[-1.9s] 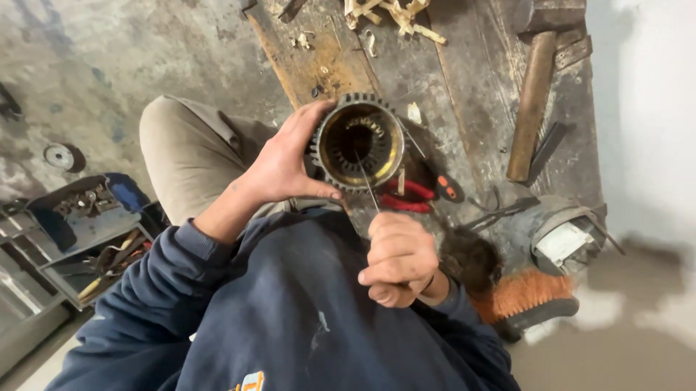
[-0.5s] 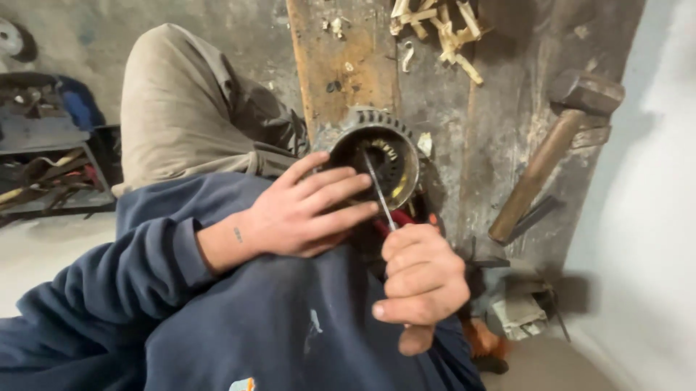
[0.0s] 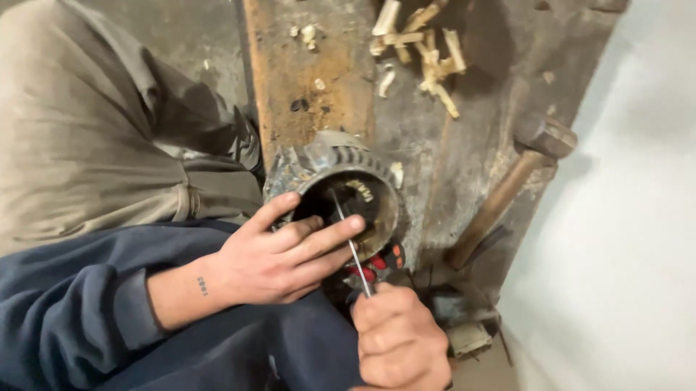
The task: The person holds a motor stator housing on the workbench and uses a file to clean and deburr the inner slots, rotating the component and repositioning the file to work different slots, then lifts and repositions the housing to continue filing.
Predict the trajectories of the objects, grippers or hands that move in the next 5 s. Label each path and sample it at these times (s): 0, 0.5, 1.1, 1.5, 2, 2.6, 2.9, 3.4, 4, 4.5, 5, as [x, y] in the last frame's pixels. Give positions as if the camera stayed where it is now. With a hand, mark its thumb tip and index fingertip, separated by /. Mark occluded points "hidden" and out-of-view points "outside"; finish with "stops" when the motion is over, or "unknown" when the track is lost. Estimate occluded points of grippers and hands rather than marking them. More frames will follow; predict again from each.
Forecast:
thin metal file with dark handle: [361, 274] [381, 262] [378, 257] [375, 262] [348, 263] [355, 271] [355, 269] [396, 237] [398, 246] [419, 204] [418, 214]
left hand: [323, 262]/[345, 244] [323, 264]/[353, 241] [334, 266]/[350, 243] [335, 267]/[350, 243] [334, 271]/[346, 243] [330, 270]/[347, 246] [329, 271]/[343, 246] [333, 272]/[354, 246] [332, 280]/[355, 250] stops
right hand: outside/[339, 389] [387, 289]/[399, 327] [381, 279]/[402, 335] [376, 283]/[389, 330] [304, 329]/[339, 358] outside/[342, 381] outside/[335, 384] [545, 369]/[454, 340] [563, 380]/[462, 342] [637, 231]/[531, 247] [644, 267]/[529, 270]

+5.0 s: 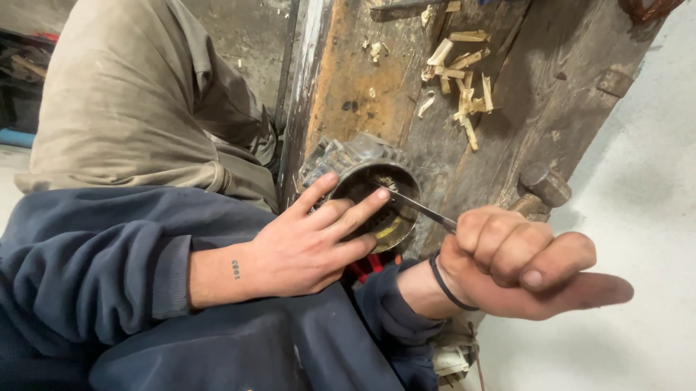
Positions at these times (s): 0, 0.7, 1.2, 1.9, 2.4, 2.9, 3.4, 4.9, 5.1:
thin metal file with dark handle: [440, 219] [437, 221] [441, 215] [441, 217] [436, 218] [436, 223] [435, 222] [414, 217] [410, 217]
right hand: [629, 291]/[535, 278] [620, 300]/[528, 281] [630, 275]/[540, 270] [630, 279]/[540, 269] [622, 301]/[528, 281] [620, 315]/[524, 286] [623, 305]/[528, 283] [523, 337]/[447, 292] [501, 332]/[435, 285]

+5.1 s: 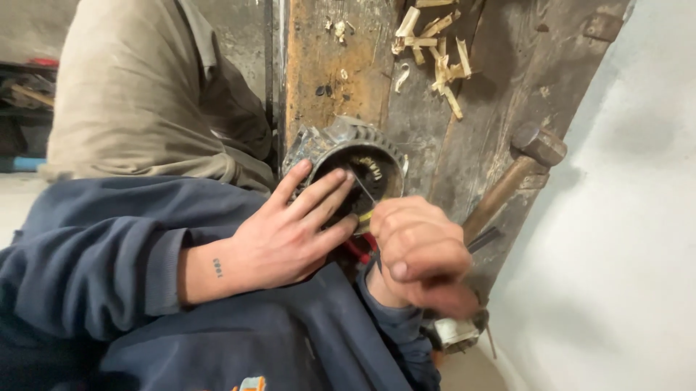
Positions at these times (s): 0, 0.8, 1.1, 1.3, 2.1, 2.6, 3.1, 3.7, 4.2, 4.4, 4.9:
thin metal file with dark handle: [373, 200] [383, 219] [386, 226] [407, 256] [336, 240] stops
left hand: [326, 249]/[348, 220] [319, 241]/[343, 220] [314, 236]/[342, 222] [317, 238]/[344, 224] [311, 238]/[335, 221] [308, 240]/[330, 218] stops
right hand: [467, 303]/[404, 264] [406, 235]/[359, 191] [490, 310]/[408, 265] outside/[445, 372] outside/[262, 316] outside/[253, 316] outside/[252, 315] outside/[255, 319] outside/[256, 319] outside/[254, 319] outside/[254, 314]

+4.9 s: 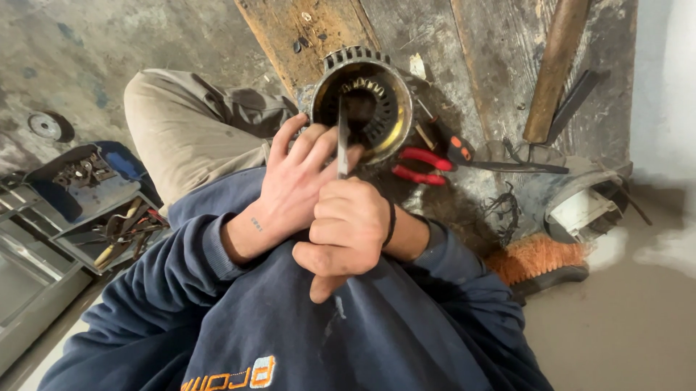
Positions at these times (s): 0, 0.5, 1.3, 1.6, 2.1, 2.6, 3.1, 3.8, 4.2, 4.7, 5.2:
round metal stator housing: [360, 109] [358, 109] [356, 100] [350, 101] [346, 105] [351, 113] [353, 106] stops
thin metal file with dark handle: [343, 159] [339, 150] hidden hidden [316, 126] [382, 157] [376, 158] [379, 134] [360, 117] [372, 118] hidden
left hand: [348, 177]/[358, 146] [347, 168]/[362, 142] [358, 174]/[355, 156] [349, 173]/[350, 137] [350, 170]/[349, 155] [356, 190]/[349, 169] [370, 204]/[364, 152] [374, 198]/[364, 153] [372, 194]/[365, 154] [371, 197]/[363, 152] [360, 199]/[359, 152]
right hand: [306, 306]/[301, 245] [294, 297]/[284, 231] [311, 233]/[283, 196] [349, 218]/[321, 173] [327, 164]/[357, 146] [455, 232]/[441, 211] [420, 253]/[407, 236] [461, 209]/[421, 207] [502, 155]/[414, 170] [411, 116]/[352, 108] [449, 160]/[395, 134]

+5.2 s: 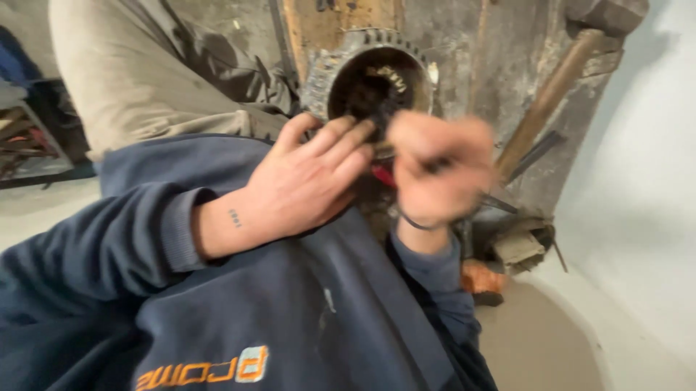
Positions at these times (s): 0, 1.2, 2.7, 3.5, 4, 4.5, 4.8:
thin metal file with dark handle: hidden hidden [396, 121] [381, 115] [381, 103] [364, 104] [389, 128]
right hand: [489, 182]/[431, 138] [436, 119]/[383, 95] [530, 218]/[458, 178] [507, 131]/[435, 100] [505, 183]/[432, 144] [444, 192]/[403, 147] [504, 278]/[441, 209]

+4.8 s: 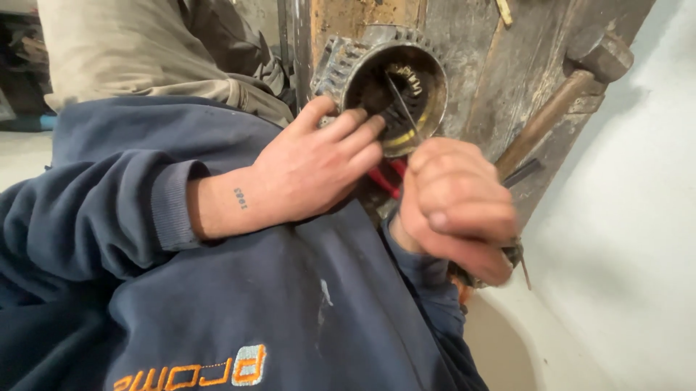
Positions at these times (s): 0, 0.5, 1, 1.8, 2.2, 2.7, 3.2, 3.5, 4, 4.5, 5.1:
thin metal file with dark handle: [414, 128] [409, 130] [396, 123] [420, 139] [411, 139] [418, 134] [428, 139] [434, 143] [431, 139] [427, 134] [420, 133]
right hand: [509, 287]/[454, 215] [494, 265]/[450, 203] [458, 238]/[421, 180] [531, 292]/[479, 225] [501, 270]/[453, 211] [500, 233]/[457, 180] [458, 141]/[407, 92] [557, 235]/[493, 187] [483, 211]/[425, 160] [545, 228]/[473, 180] [498, 222]/[448, 185]

